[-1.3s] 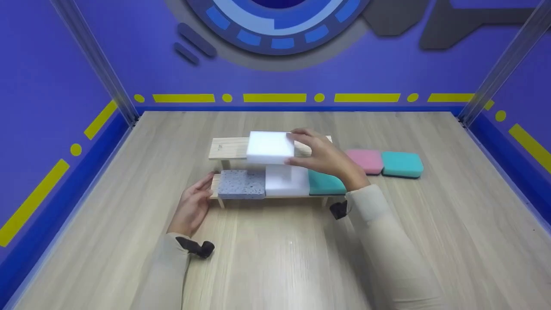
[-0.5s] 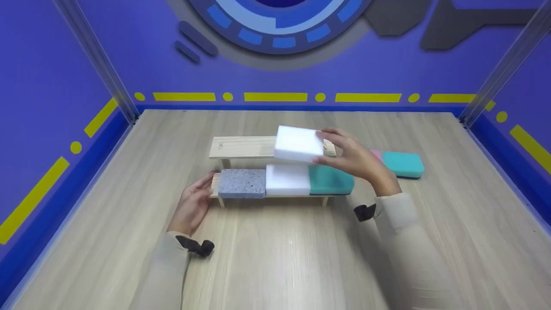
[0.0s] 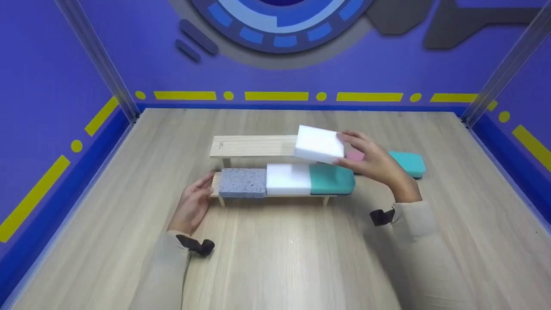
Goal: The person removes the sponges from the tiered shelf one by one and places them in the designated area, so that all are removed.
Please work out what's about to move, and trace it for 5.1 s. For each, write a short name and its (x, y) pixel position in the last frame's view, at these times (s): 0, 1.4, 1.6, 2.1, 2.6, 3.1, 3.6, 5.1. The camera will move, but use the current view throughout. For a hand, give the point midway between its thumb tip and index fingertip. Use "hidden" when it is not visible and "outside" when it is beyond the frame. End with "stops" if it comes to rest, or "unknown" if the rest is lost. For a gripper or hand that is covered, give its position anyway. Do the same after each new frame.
white sponge: (319, 145) (353, 153) (357, 153) (365, 156) (371, 158) (375, 160) (380, 163) (373, 183)
right hand: (338, 152) (373, 161) (377, 162) (385, 165) (391, 168) (395, 169) (401, 172) (390, 186)

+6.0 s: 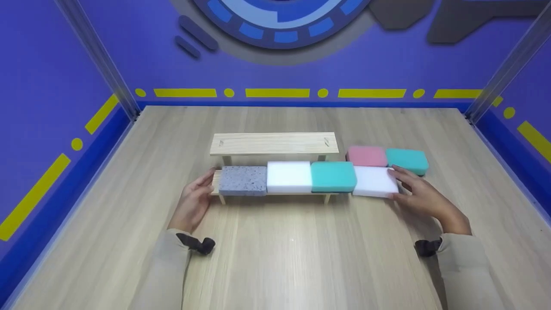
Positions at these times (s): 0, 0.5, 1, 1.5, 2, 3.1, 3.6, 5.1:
right hand: (393, 186) (392, 186) (392, 186) (393, 185) (392, 179) (381, 172) (370, 173) (340, 180)

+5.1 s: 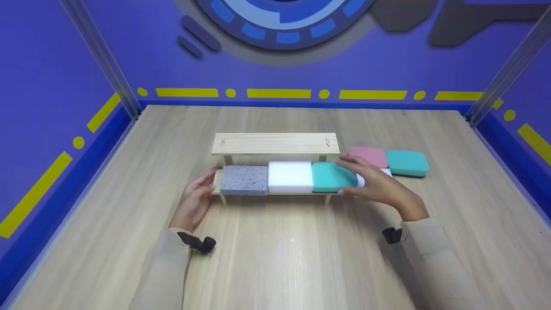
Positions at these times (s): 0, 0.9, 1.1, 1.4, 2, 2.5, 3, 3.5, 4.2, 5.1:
teal sponge: (334, 177) (335, 177) (335, 177) (335, 177) (336, 178) (340, 178) (347, 177) (354, 175) (368, 175) (387, 173)
right hand: (340, 180) (338, 182) (337, 183) (337, 183) (339, 183) (343, 184) (350, 181) (358, 179) (372, 178) (390, 177)

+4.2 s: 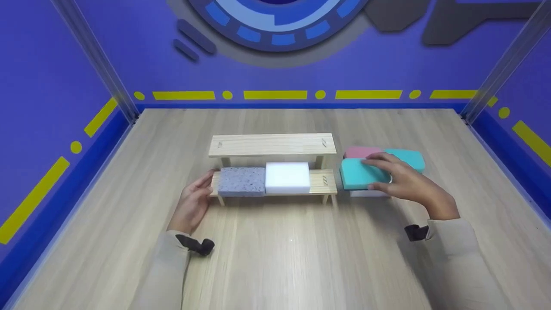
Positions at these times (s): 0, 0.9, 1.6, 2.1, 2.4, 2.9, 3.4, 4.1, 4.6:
teal sponge: (365, 174) (383, 171) (392, 172) (398, 173) (402, 174) (407, 175) (412, 176) stops
right hand: (369, 177) (387, 176) (394, 177) (402, 178) (405, 179) (411, 178) (416, 180) stops

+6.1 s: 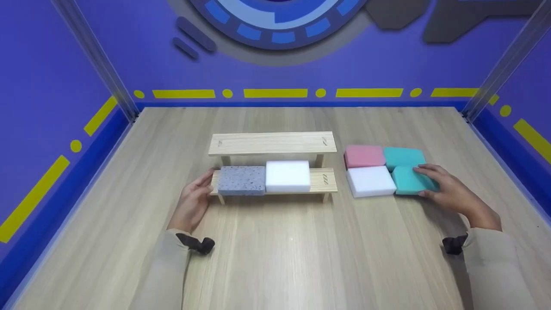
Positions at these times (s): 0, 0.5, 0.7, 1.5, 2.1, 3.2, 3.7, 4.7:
right hand: (418, 184) (417, 186) (417, 186) (418, 184) (413, 174) (386, 165) (366, 163) (335, 169)

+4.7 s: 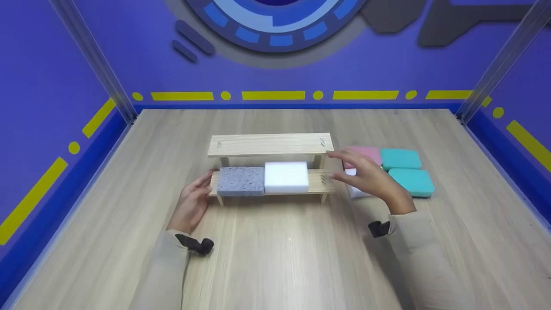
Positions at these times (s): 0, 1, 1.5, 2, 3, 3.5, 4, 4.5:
white sponge: (287, 177) (287, 177) (287, 177) (286, 177) (286, 177) (287, 177) (291, 178) (299, 181)
right hand: (333, 170) (313, 174) (303, 178) (298, 181) (299, 183) (298, 184) (302, 186) (310, 188)

